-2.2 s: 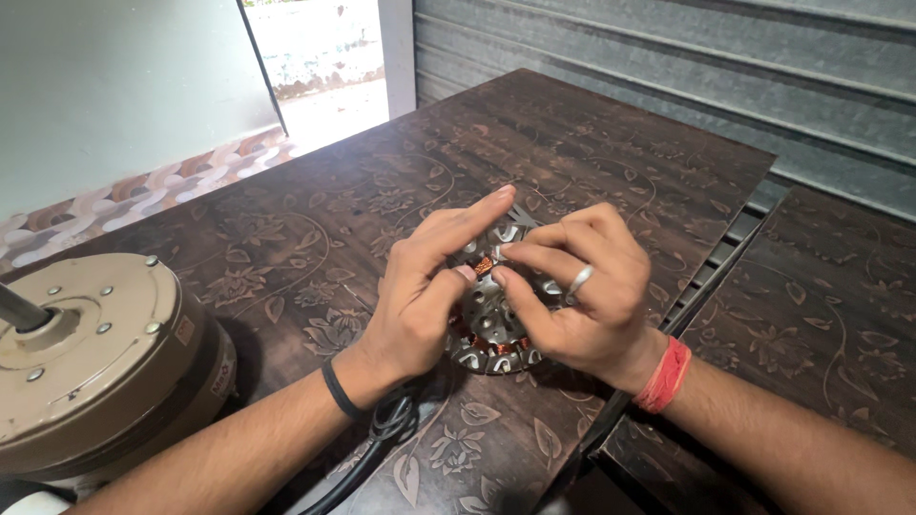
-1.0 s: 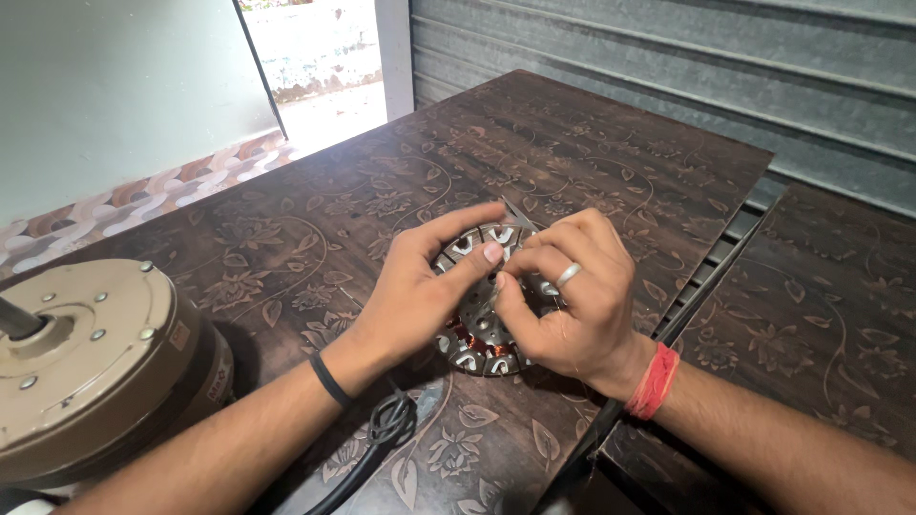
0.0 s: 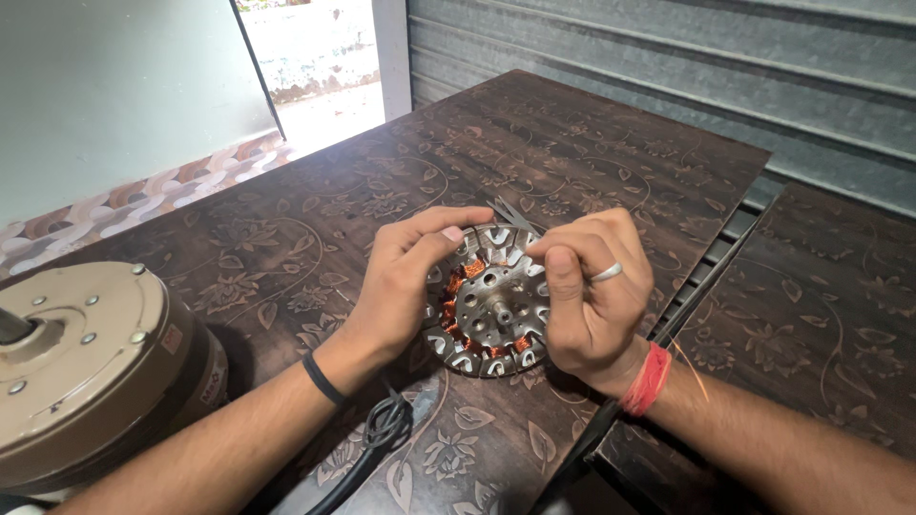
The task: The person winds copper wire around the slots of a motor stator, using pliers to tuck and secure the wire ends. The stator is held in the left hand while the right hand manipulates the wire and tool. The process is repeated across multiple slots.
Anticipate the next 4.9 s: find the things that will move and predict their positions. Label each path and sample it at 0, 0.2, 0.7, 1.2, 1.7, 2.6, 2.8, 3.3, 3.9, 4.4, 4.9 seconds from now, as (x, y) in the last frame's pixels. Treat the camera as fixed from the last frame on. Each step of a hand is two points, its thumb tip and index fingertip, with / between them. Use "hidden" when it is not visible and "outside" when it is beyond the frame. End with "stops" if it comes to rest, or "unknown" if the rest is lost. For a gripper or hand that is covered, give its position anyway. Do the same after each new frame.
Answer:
red and black handled scissors: (524, 223) (524, 223) (524, 223) (524, 223) (524, 223) (524, 223) (524, 223) (524, 223) (570, 282) (586, 261) (610, 80)
thin copper wire strand: (544, 253) (540, 257) (530, 265) (534, 286) (493, 378) (510, 294) (508, 292) hidden hidden hidden hidden
left hand: (455, 233)/(490, 217) (467, 228)/(484, 221) (481, 255)/(500, 245) (482, 256)/(503, 260) (484, 257)/(492, 263) (480, 257)/(483, 253) (475, 257)/(479, 254) (486, 262)/(486, 256) stops
right hand: (552, 247)/(539, 249) (548, 249)/(536, 256) (540, 259)/(530, 267) (543, 280)/(552, 302) (498, 390)/(531, 397) (524, 240)/(504, 242) (505, 257)/(496, 256) (531, 221)/(514, 238) (553, 268)/(550, 245) (597, 269)/(591, 241) (625, 114)/(600, 113)

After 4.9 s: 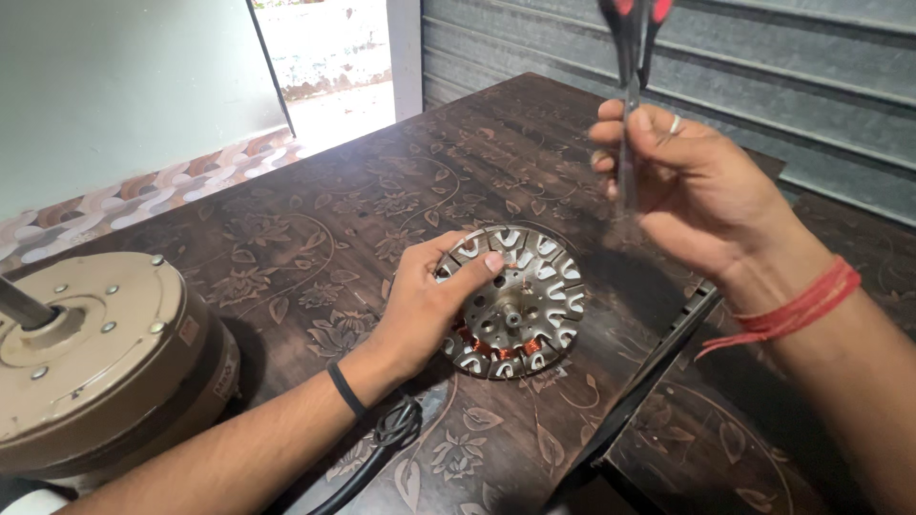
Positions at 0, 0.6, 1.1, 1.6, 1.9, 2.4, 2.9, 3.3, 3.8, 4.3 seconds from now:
round metal motor stator with copper coils: (508, 302) (506, 307) (498, 308) (508, 307) (509, 308) (507, 307) (485, 311) (513, 298) (516, 297) (509, 309)
red and black handled scissors: (631, 93) (593, 158) (599, 307) (613, 174) (556, 236) (553, 243) stops
thin copper wire strand: hidden hidden hidden hidden hidden (519, 288) (496, 319) (451, 407) (453, 402) (524, 227)
left hand: (494, 262)/(502, 266) (499, 266)/(505, 269) (495, 261)/(508, 266) (507, 268)/(511, 270) (506, 268)/(508, 241) (502, 270)/(503, 234) (506, 272)/(504, 236) (504, 271)/(506, 217) (501, 305)/(515, 284) (480, 280)/(482, 227)
right hand: (641, 125)/(615, 124) (541, 212)/(544, 199) (523, 283)/(536, 267) (593, 197)/(599, 195) (561, 253)/(576, 240) (569, 262)/(538, 249) (516, 340)/(516, 325) (475, 448)/(485, 427) (494, 442)/(496, 431) (562, 207)/(571, 201)

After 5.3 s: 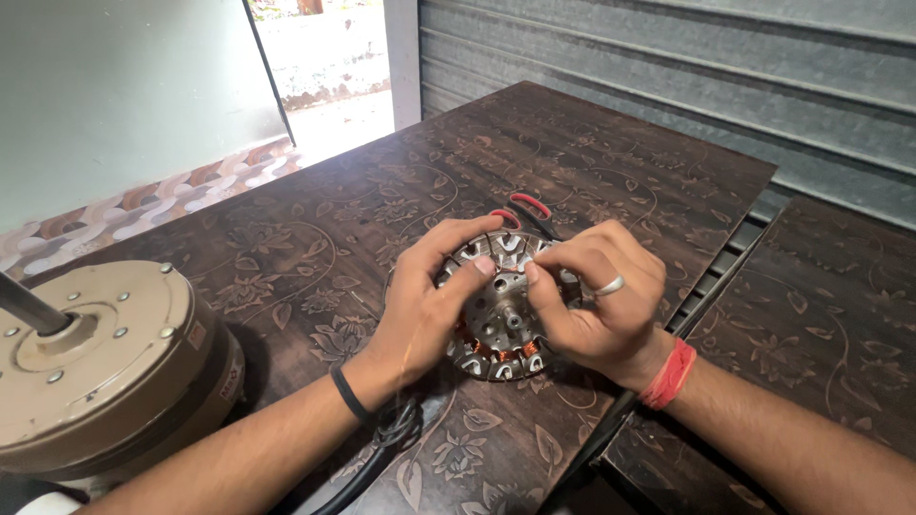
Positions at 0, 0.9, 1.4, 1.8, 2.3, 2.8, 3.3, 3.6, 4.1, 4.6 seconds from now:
thin copper wire strand: (525, 265) (536, 254) (506, 304) (476, 362) (462, 370) (502, 349) (510, 301) (511, 302) hidden hidden
left hand: (482, 266)/(495, 228) (497, 256)/(512, 259) (494, 258)/(501, 270) (494, 259)/(500, 272) (500, 268)/(508, 266) (495, 272)/(510, 266) (483, 258)/(492, 261) (489, 264)/(497, 269) (501, 273)/(479, 283) (493, 437)/(457, 426)
right hand: (536, 262)/(545, 259) (539, 252)/(553, 255) (523, 292)/(530, 297) (498, 355)/(502, 351) (490, 361)/(491, 356) (531, 333)/(522, 307) (514, 260)/(507, 256) (510, 262)/(505, 264) (536, 253)/(522, 234) (531, 261)/(528, 228)

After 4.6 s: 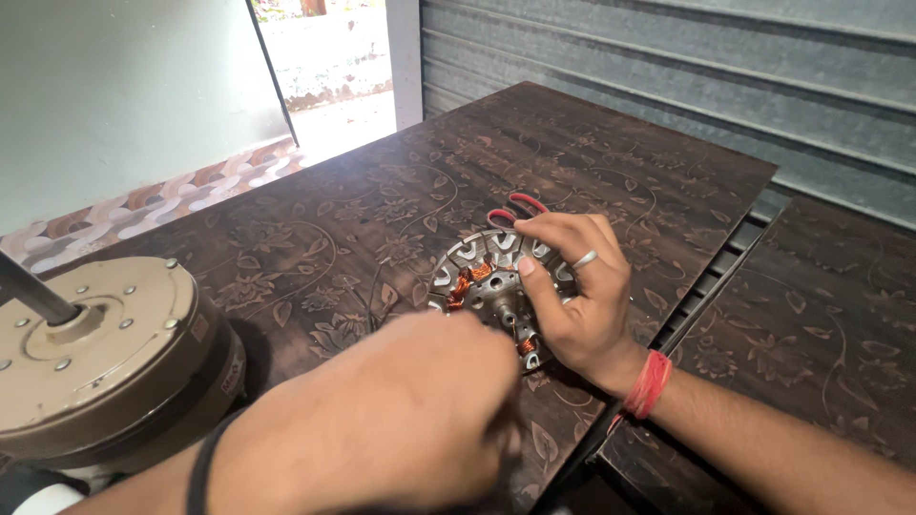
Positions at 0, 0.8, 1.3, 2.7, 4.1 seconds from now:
left hand: (488, 435)/(453, 424) (477, 271)/(507, 233) (489, 303)/(506, 282) (468, 261)/(494, 234) (469, 251)/(485, 228)
right hand: (528, 261)/(525, 228) (514, 274)/(516, 260) (523, 287)/(529, 279) (511, 224)/(522, 213) (505, 218)/(501, 205)

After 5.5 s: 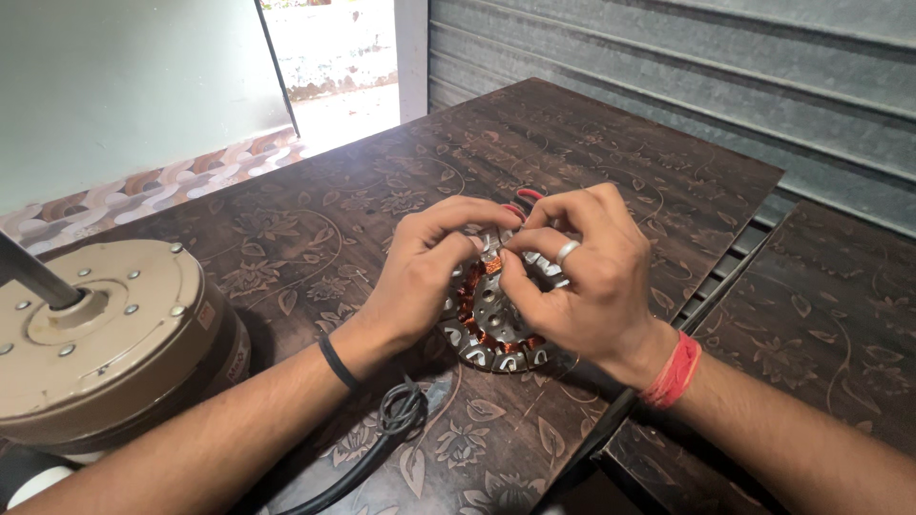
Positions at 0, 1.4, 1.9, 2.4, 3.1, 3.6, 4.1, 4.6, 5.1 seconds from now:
thin copper wire strand: (501, 246) (497, 249) (496, 251) (501, 247) (559, 232) (563, 216) (611, 297) (508, 331) (505, 323)
left hand: (467, 246)/(509, 224) (493, 218)/(504, 216) (483, 215)/(498, 231) (480, 219)/(488, 220) (509, 254)/(521, 250) (510, 255)/(524, 254) (509, 262)/(521, 259) (503, 260)/(514, 259) (512, 264)/(513, 262)
right hand: (510, 252)/(515, 240) (503, 263)/(506, 247) (505, 268)/(509, 258) (530, 263)/(524, 244) (580, 217)/(560, 216) (587, 202)/(575, 208) (584, 220)/(577, 243) (517, 328)/(524, 334) (477, 426)/(478, 412)

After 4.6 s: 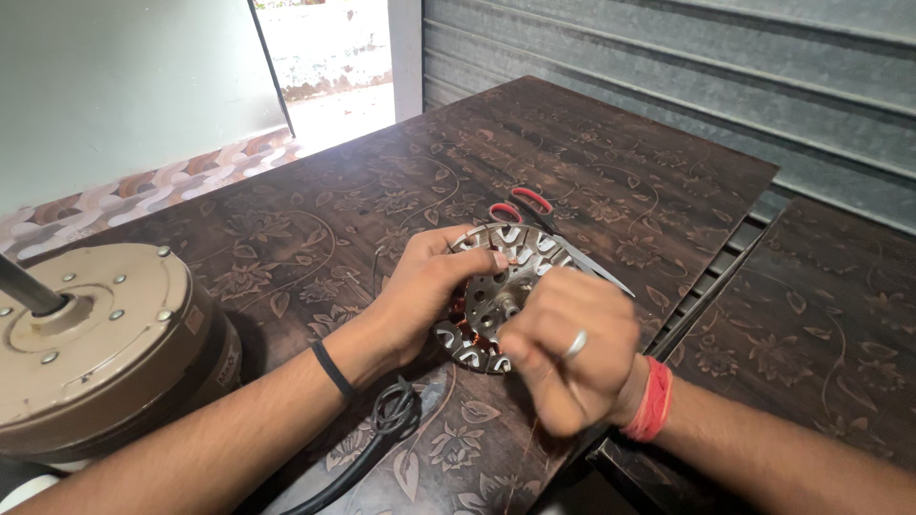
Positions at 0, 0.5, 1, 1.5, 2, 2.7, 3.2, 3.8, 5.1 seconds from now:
thin copper wire strand: (504, 333) (501, 325) (511, 286) (509, 287) (511, 288) (513, 286) (512, 290) (512, 272) (499, 283)
left hand: (499, 262)/(510, 260) (508, 265)/(510, 264) (501, 265)/(503, 226) (493, 261)/(488, 220) (501, 263)/(489, 220) (502, 266)/(483, 223) (505, 262)/(494, 227) (506, 261)/(495, 221) (488, 263)/(509, 226)
right hand: (513, 330)/(520, 336) (473, 429)/(474, 415) (562, 225)/(561, 208) (524, 253)/(514, 254) (522, 261)/(512, 258) (516, 261)/(512, 253) (547, 274)/(548, 230) (519, 268)/(531, 258) (532, 289)/(516, 274)

